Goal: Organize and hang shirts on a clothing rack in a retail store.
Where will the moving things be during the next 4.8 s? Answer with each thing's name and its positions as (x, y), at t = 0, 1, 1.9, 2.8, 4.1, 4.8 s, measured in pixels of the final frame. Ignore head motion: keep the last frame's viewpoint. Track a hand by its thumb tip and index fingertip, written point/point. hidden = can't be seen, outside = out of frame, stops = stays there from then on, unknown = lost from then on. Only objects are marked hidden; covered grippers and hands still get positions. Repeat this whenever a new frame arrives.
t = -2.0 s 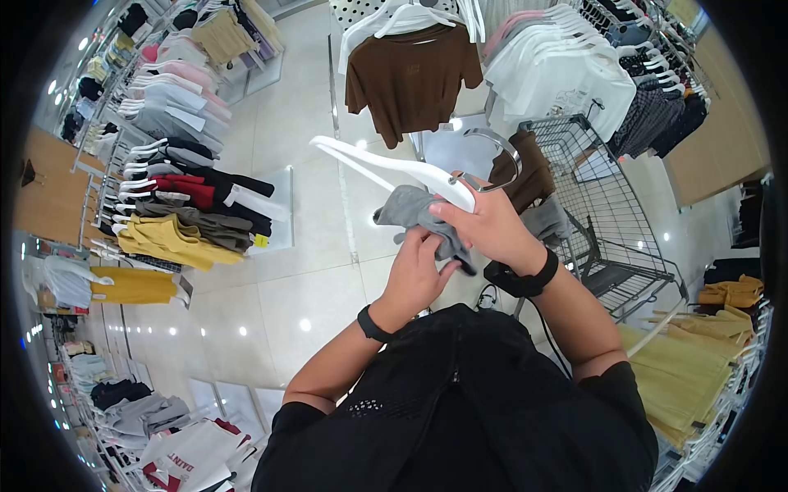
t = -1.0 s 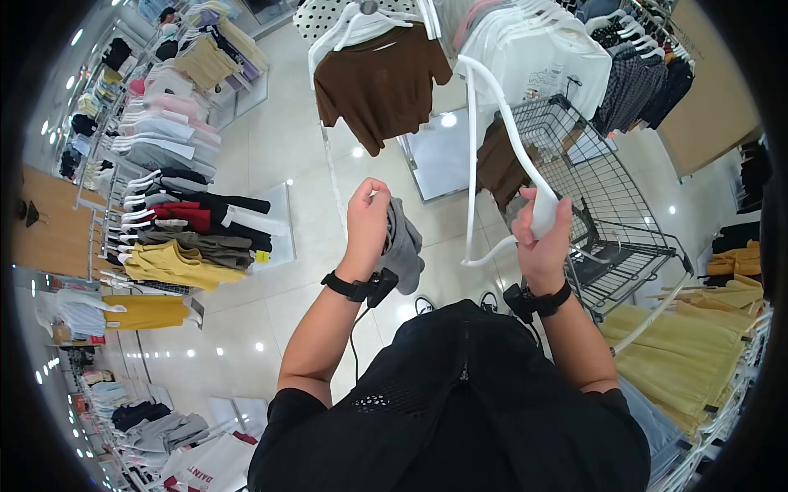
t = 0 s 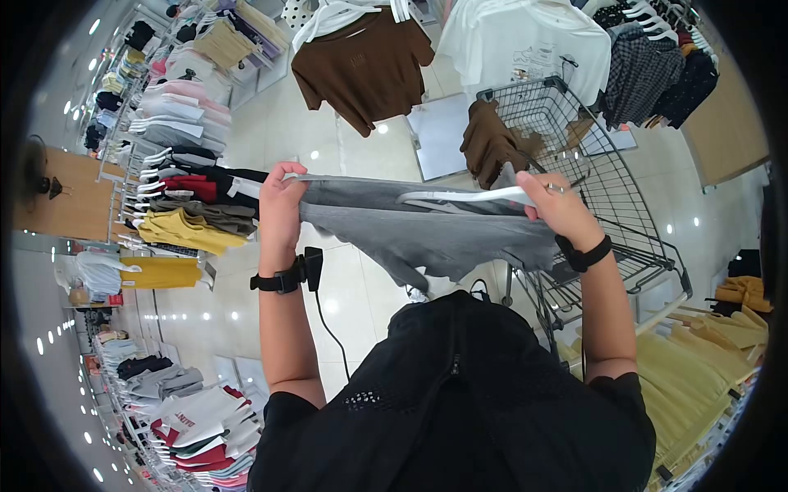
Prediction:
gray short-sleeved shirt: (419, 234) (341, 238) (346, 171) (359, 78) (368, 92) (368, 92)
white plastic hanger: (492, 197) (308, 213) (325, 135) (341, 44) (345, 37) (345, 37)
white plastic hanger: hidden hidden hidden outside outside (595, 139)
left hand: (304, 176)/(302, 166) (306, 223)/(299, 205) (294, 152)/(294, 147) (311, 62)/(310, 57) (328, 196)/(327, 202) (491, 173)/(486, 175)
right hand: (522, 175)/(529, 207) (309, 210)/(322, 208) (376, 131)/(380, 127) (384, 37)/(388, 34) outside (601, 176)/(592, 178)

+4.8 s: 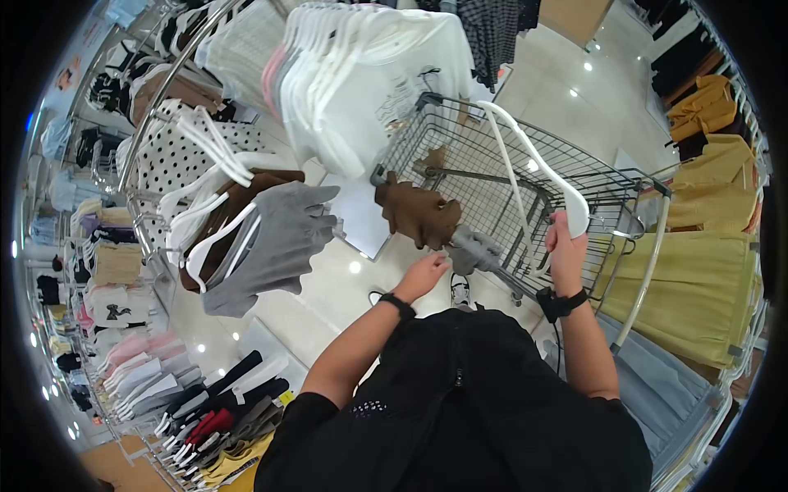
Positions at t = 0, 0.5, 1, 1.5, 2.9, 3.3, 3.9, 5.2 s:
gray short-sleeved shirt with tag: (473, 251) (498, 242) (462, 265) (405, 327) (388, 441) (390, 429) (395, 421) (390, 456)
white plastic hanger: (542, 191) (570, 194) (481, 195) (388, 313) (352, 478) (379, 436) (373, 419) (381, 433)
left hand: (447, 260)/(441, 261) (508, 239)/(492, 246) (436, 307)/(445, 307) (398, 348)/(396, 328) (368, 459)/(366, 448) (366, 471)/(364, 457) (337, 464)/(327, 455) (374, 467)/(366, 464)
right hand: (560, 211)/(551, 215) (563, 213)/(554, 215) (470, 224)/(459, 215) (393, 344)/(383, 338) (389, 464)/(373, 457) (410, 439)/(390, 426) (421, 397)/(407, 389) (400, 413)/(393, 403)

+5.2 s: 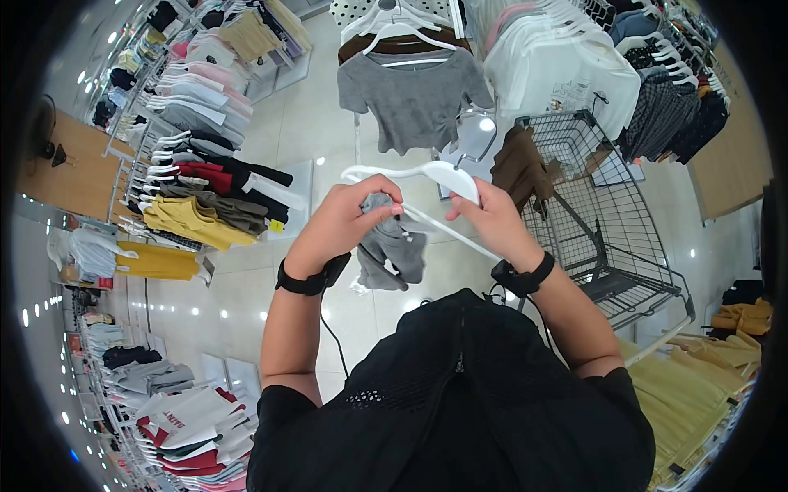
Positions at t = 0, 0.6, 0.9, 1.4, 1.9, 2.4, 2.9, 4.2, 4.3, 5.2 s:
gray short-sleeved shirt with tag: (389, 246) (424, 239) (442, 211) (433, 185) (451, 215) (458, 239) (427, 252) (460, 249) (452, 251) (387, 267)
white plastic hanger: (431, 191) (437, 204) (501, 137) (517, 113) (501, 159) (531, 214) (573, 170) (470, 251) (460, 247) (372, 251)
left hand: (396, 208)/(393, 198) (394, 214)/(392, 201) (348, 202)/(361, 184) (330, 160)/(330, 162) (373, 194)/(366, 194) (419, 209)/(427, 212) (436, 194)/(435, 219) (450, 242)/(438, 238) (437, 240)/(429, 227) (340, 262)/(339, 254)
right hand: (455, 198)/(453, 192) (460, 231)/(463, 216) (529, 167)/(530, 150) (556, 130)/(553, 112) (543, 181)/(544, 162) (536, 223)/(535, 217) (628, 204)/(596, 195) (461, 252)/(462, 252) (462, 246)/(464, 246) (416, 253)/(414, 237)

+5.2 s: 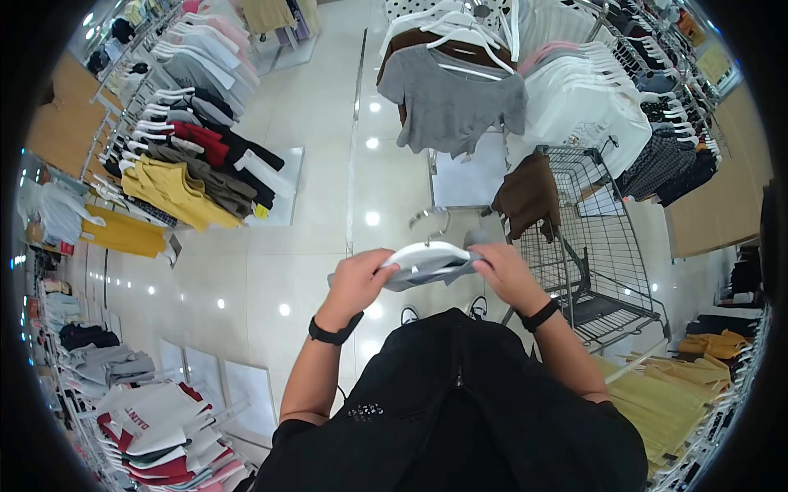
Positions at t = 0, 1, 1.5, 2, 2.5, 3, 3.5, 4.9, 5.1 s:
gray short-sleeved shirt with tag: (426, 273) (471, 212) (470, 132) (463, 115) (445, 106) (447, 95) stops
white plastic hanger: (430, 256) (506, 159) (490, 64) (469, 59) (459, 44) (463, 39) stops
white plastic hanger: hidden (513, 30) (513, 30) (513, 30) (513, 30) (513, 30) (529, 23) (564, 166) (509, 194)
left hand: (395, 264)/(393, 255) (487, 155)/(481, 153) (462, 61)/(459, 54) (440, 59)/(438, 51) (433, 43)/(431, 38) (432, 54)/(436, 48) (402, 148)/(401, 151) (419, 238)/(418, 243) (418, 214)/(418, 222)
right hand: (476, 263)/(474, 247) (539, 180)/(537, 176) (527, 84)/(526, 82) (503, 72)/(506, 59) (497, 63)/(497, 51) (521, 40)/(527, 41) (538, 42)/(537, 47) (584, 194)/(576, 199) (536, 203)/(534, 200)

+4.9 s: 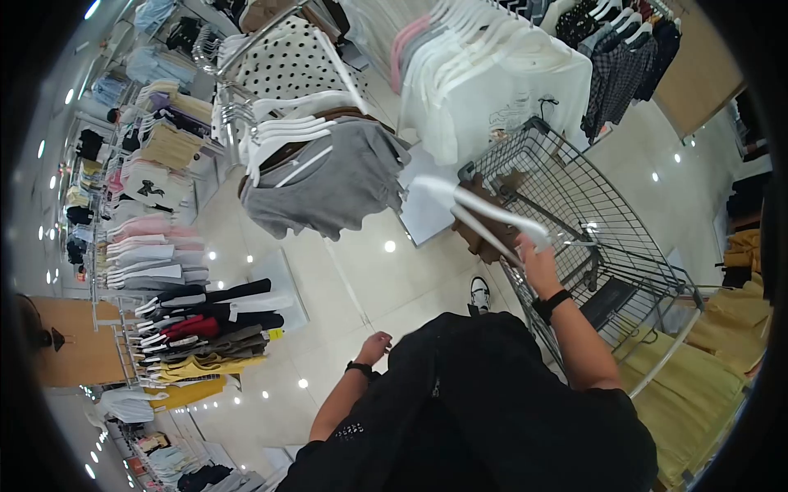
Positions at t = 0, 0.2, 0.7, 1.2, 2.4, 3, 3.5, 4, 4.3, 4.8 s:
white plastic hanger: (483, 215) (425, 298) (401, 340) (383, 337) (378, 274) (331, 374) (299, 351) (395, 324) (506, 317) (568, 349)
brown short-sleeved shirt: (486, 219) (486, 219) (486, 219) (486, 219) (430, 281) (334, 351) (306, 387) (327, 388) (362, 381) (452, 402)
left hand: (388, 334)/(391, 336) (370, 326)/(376, 327) (385, 362)/(389, 370) (377, 365)/(377, 364) (353, 311)/(371, 321) (309, 350)/(319, 339) (266, 404)/(275, 373) (274, 385)/(278, 367) (327, 390)/(334, 376) (421, 434)/(429, 417)
right hand: (524, 235)/(518, 242) (463, 286)/(463, 279) (422, 320)/(426, 313) (514, 224)/(521, 212) (415, 303)/(388, 303) (342, 377)/(328, 372) (331, 330)/(331, 293) (456, 320)/(445, 327) (577, 319)/(534, 334) (598, 327)/(578, 361)

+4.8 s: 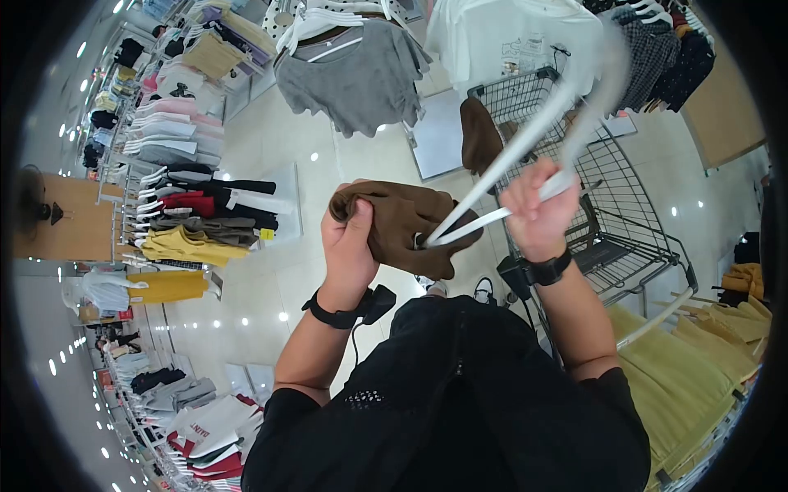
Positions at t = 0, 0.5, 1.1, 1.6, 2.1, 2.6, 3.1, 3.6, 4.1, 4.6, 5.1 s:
white plastic hanger: (532, 166) (494, 249) (485, 257) (409, 224) (354, 192) (292, 188) (261, 206) (267, 205) (306, 193) (365, 205) (350, 205)
brown short-sleeved shirt: (406, 225) (430, 256) (437, 255) (409, 242) (349, 210) (284, 221) (275, 232) (270, 235) (307, 238) (372, 245) (354, 245)
left hand: (358, 201)/(373, 189) (322, 213)/(330, 206) (394, 226)/(394, 219) (367, 229)/(363, 214) (318, 209)/(318, 203) (248, 218)/(249, 219) (228, 240)/(231, 241) (242, 245)/(244, 238) (265, 237)/(266, 233) (321, 243)/(320, 242) (312, 243)/(309, 242)
right hand: (566, 160)/(544, 185) (562, 224)/(544, 247) (499, 238)/(498, 254) (429, 207)/(436, 220) (358, 166)/(363, 170) (357, 181)/(355, 168) (338, 182)/(339, 169) (322, 186)/(322, 178) (379, 192)/(378, 182) (438, 196)/(444, 190) (408, 196)/(419, 195)

